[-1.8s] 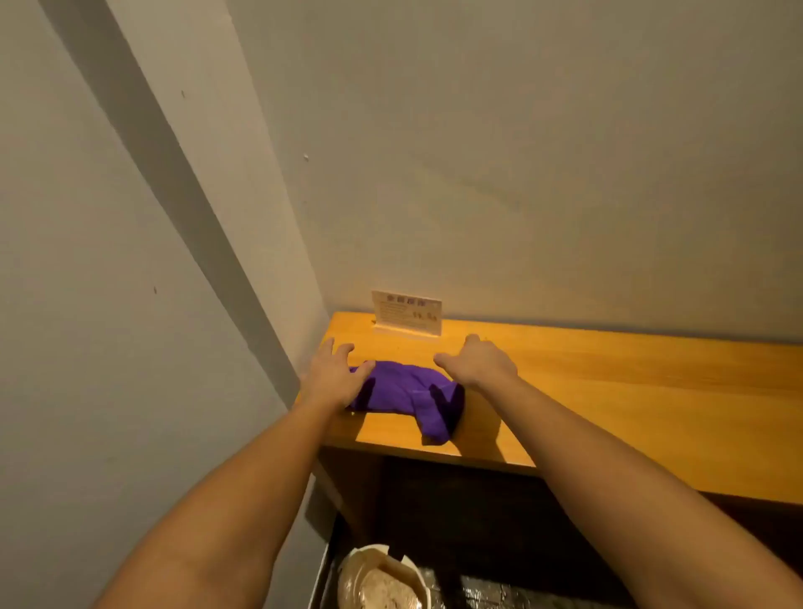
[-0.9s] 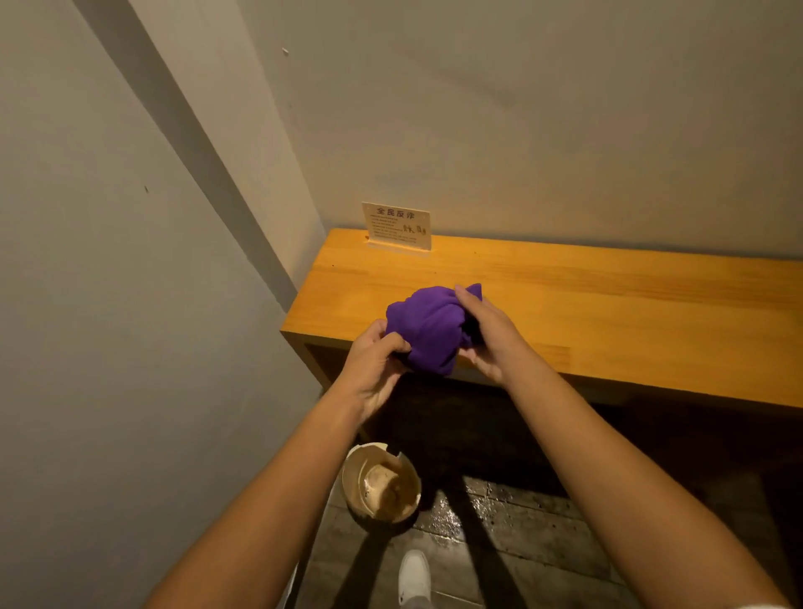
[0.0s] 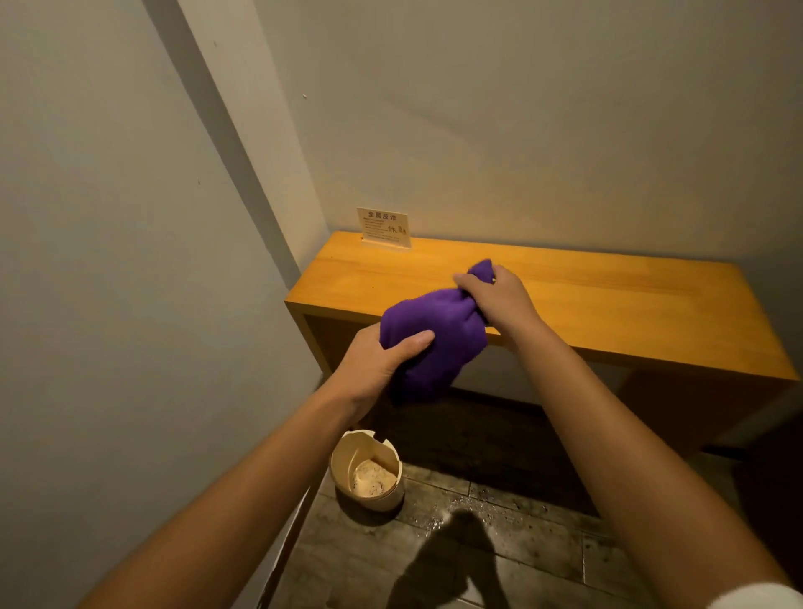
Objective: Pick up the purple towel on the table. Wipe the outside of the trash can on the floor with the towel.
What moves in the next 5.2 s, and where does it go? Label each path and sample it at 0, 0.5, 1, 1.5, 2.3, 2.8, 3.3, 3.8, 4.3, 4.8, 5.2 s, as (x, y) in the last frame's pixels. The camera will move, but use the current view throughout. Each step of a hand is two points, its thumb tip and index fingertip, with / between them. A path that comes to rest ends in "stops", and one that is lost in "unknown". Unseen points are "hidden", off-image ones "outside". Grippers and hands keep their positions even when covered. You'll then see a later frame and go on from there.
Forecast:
purple towel: (437, 337) (363, 347) (340, 398) (368, 426) (427, 455) (429, 459) (410, 480) (387, 474) (393, 554) (397, 562) (404, 537)
beige plastic trash can: (368, 471) (368, 471) (368, 471) (368, 471) (365, 467) (374, 474) (388, 479) (398, 479) (371, 498) (358, 474) (356, 476)
left hand: (431, 339)/(428, 321) (371, 360)/(373, 332) (345, 361)/(354, 352) (357, 391)/(358, 395) (401, 468)/(389, 466) (388, 480)/(387, 473) (375, 471)/(377, 466) (380, 476)/(389, 482) (406, 489)/(406, 487) (374, 483)/(371, 473) (363, 479)/(361, 472)
right hand: (454, 275)/(464, 281) (377, 351)/(391, 333) (347, 357)/(360, 323) (374, 406)/(384, 393) (430, 442)/(432, 436) (433, 446)/(435, 441) (416, 460)/(406, 463) (384, 472)/(385, 458) (400, 489)/(398, 491) (390, 526)/(395, 509) (406, 525)/(403, 521)

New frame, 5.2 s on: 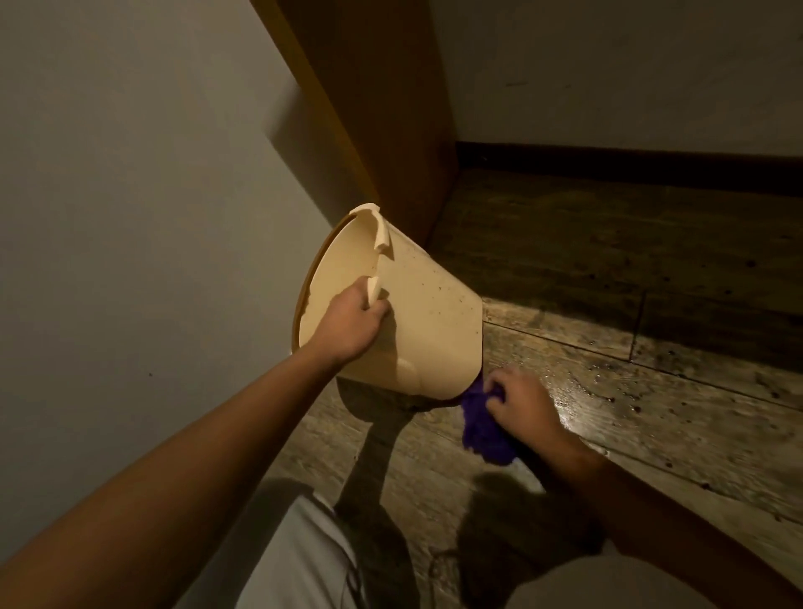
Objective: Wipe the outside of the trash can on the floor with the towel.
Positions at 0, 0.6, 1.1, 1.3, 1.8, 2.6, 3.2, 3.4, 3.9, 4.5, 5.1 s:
purple towel: (487, 427) (421, 278) (514, 294) (531, 301) (487, 288) (473, 271) (539, 288) (480, 262) (450, 343) (491, 302) (445, 344)
beige plastic trash can: (391, 309) (439, 321) (431, 323) (431, 324) (427, 315) (434, 317) (448, 320) (445, 319) (438, 305) (446, 315) (446, 306)
left hand: (387, 296)/(384, 284) (389, 283)/(409, 303) (402, 291)/(410, 310) (392, 293)/(402, 315) (405, 293)/(411, 315) (421, 302)/(414, 316) (421, 324)/(413, 332) (428, 320)/(418, 332) (404, 291)/(414, 321) (423, 297)/(425, 320) (406, 302)/(412, 332)
right hand: (491, 403)/(483, 395) (392, 315)/(399, 282) (504, 301)/(517, 288) (524, 292)/(541, 281) (482, 284)/(494, 271) (469, 251)/(477, 239) (544, 254)/(556, 249) (473, 225)/(480, 214) (436, 364)/(446, 333) (485, 273)/(495, 253) (417, 342)/(425, 330)

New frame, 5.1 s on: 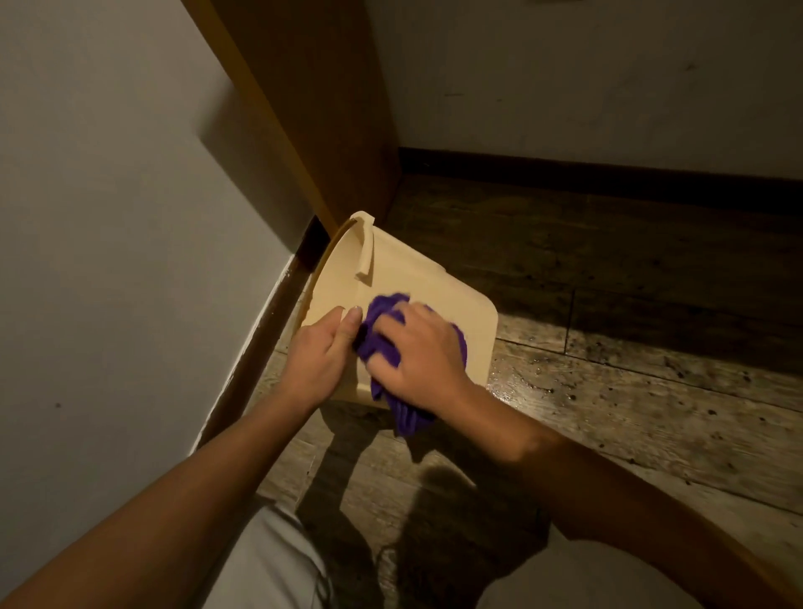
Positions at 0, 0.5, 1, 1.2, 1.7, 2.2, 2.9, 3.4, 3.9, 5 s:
purple towel: (397, 349) (470, 323) (407, 281) (447, 297) (435, 221) (491, 292) (382, 303) (502, 322) (415, 277) (405, 266)
beige plastic trash can: (397, 311) (403, 310) (396, 306) (398, 306) (399, 309) (416, 322) (424, 317) (408, 320) (420, 322) (404, 305)
left hand: (356, 309)/(363, 338) (380, 349)/(385, 318) (377, 345)/(386, 313) (372, 349)/(388, 318) (370, 337)/(381, 315) (358, 331)/(374, 320) (341, 282)/(366, 283) (328, 268)/(356, 281) (362, 276)/(390, 288) (385, 272)/(412, 267)
right hand: (368, 349)/(377, 335) (459, 284)/(462, 286) (394, 281)/(394, 254) (439, 291)/(441, 273) (445, 178)/(463, 162) (483, 279)/(505, 259) (366, 327)/(375, 275) (482, 348)/(498, 302) (401, 299)/(414, 240) (383, 285)/(401, 231)

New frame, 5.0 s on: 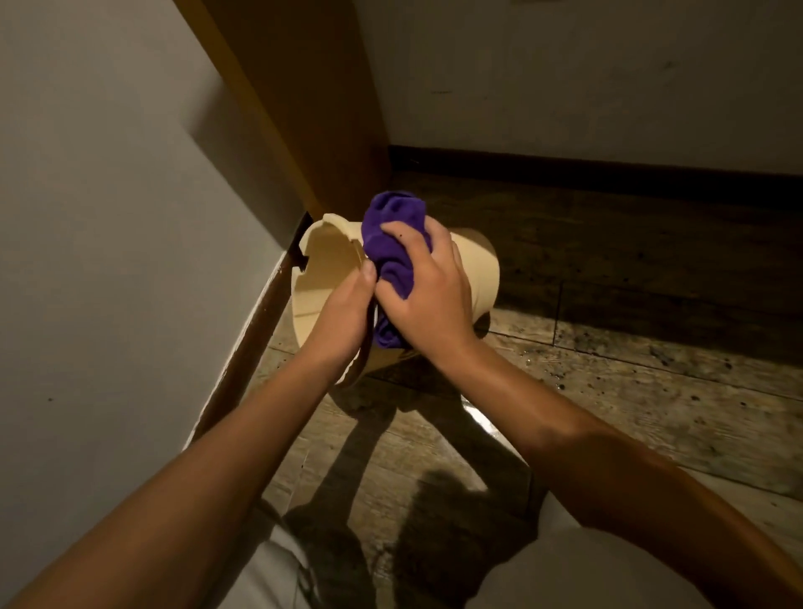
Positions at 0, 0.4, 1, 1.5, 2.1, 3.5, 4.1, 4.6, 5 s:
purple towel: (394, 256) (469, 295) (384, 271) (506, 309) (490, 338) (369, 280) (513, 272) (398, 303) (489, 274)
beige plastic trash can: (394, 294) (390, 316) (408, 306) (398, 313) (399, 316) (403, 315) (386, 305) (388, 318) (409, 317)
left hand: (374, 261)/(401, 257) (319, 249)/(349, 272) (343, 250)/(379, 261) (331, 249)/(346, 258) (333, 258)/(339, 267) (343, 273)/(355, 264) (347, 265)/(341, 250) (335, 277)/(356, 284) (356, 275)/(373, 284)
right hand: (373, 275)/(389, 222) (450, 315)/(466, 276) (370, 287)/(382, 239) (495, 314)/(518, 283) (469, 350)/(502, 319) (357, 294)/(362, 256) (510, 259)/(534, 241) (392, 328)/(398, 282) (482, 262)/(502, 234)

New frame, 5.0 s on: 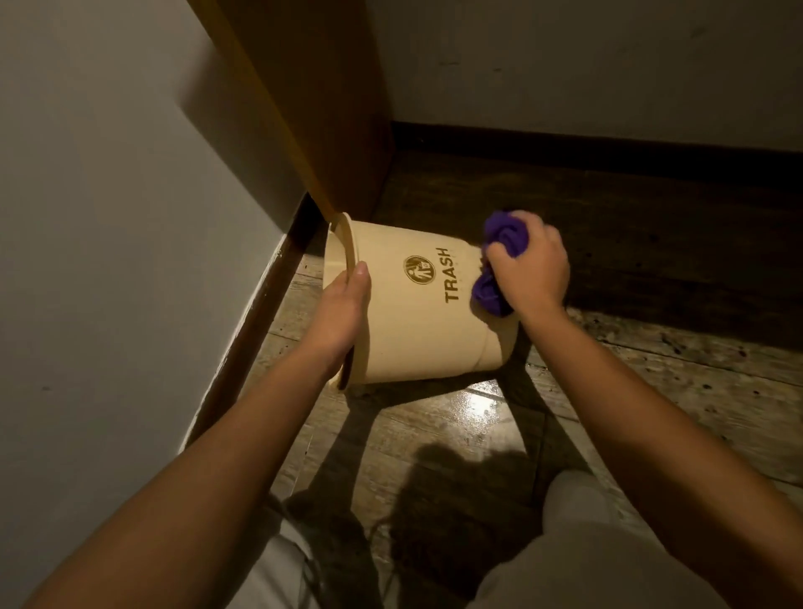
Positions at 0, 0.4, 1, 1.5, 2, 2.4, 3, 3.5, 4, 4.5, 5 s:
purple towel: (499, 259) (507, 282) (434, 256) (473, 263) (504, 248) (486, 309) (368, 315) (547, 273) (366, 262) (540, 298) (397, 244)
beige plastic trash can: (417, 304) (417, 305) (411, 279) (402, 294) (428, 305) (422, 306) (437, 294) (421, 306) (438, 296) (408, 317) (413, 307)
left hand: (361, 259)/(379, 270) (367, 264)/(380, 275) (377, 254)/(398, 254) (338, 259)/(353, 256) (348, 265)/(368, 264) (339, 269)/(356, 275) (332, 284)/(360, 286) (333, 258)/(354, 267) (327, 233)/(377, 238) (318, 262)/(334, 271) (354, 258)/(355, 235)
right hand: (493, 246)/(514, 216) (498, 280)/(514, 255) (427, 248)/(439, 208) (460, 283)/(471, 246) (499, 231)/(516, 206) (467, 313)/(497, 277) (363, 350)/(365, 303) (537, 269)/(565, 242) (356, 278)/(363, 224) (540, 292)/(564, 267) (388, 252)/(399, 209)

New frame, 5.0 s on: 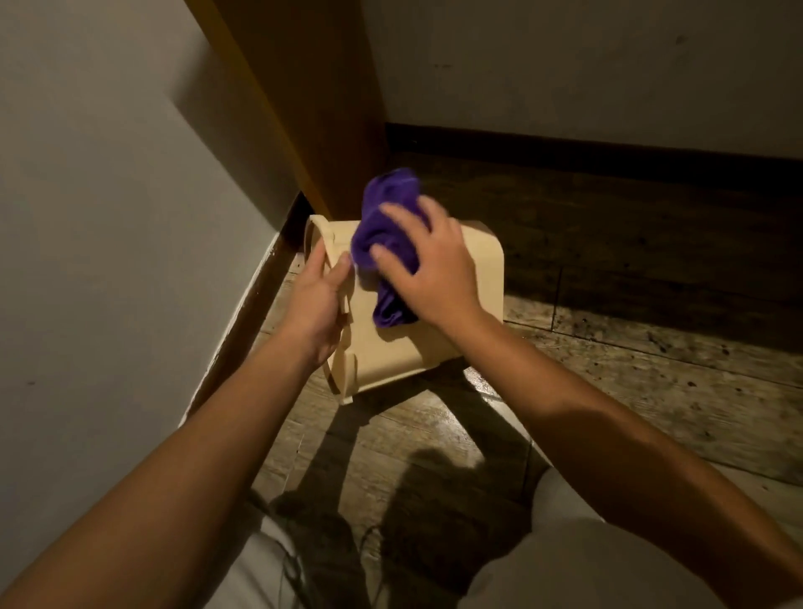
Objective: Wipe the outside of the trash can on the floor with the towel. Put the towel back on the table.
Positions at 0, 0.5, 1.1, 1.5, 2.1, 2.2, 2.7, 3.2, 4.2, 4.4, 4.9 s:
purple towel: (389, 241) (517, 321) (489, 250) (463, 260) (464, 277) (470, 240) hidden hidden hidden hidden hidden
beige plastic trash can: (404, 304) (398, 307) (324, 280) (339, 295) (335, 286) stops
left hand: (346, 255)/(347, 232) (321, 261)/(320, 241) (258, 258)/(236, 228) (255, 280)/(250, 252) (287, 222)/(287, 170) (282, 170)/(275, 144) unknown
right hand: (379, 249)/(391, 207) (518, 312)/(538, 298) (493, 215)/(497, 223) (465, 226)/(468, 235) (463, 234)/(463, 247) (465, 195)/(465, 207) unknown

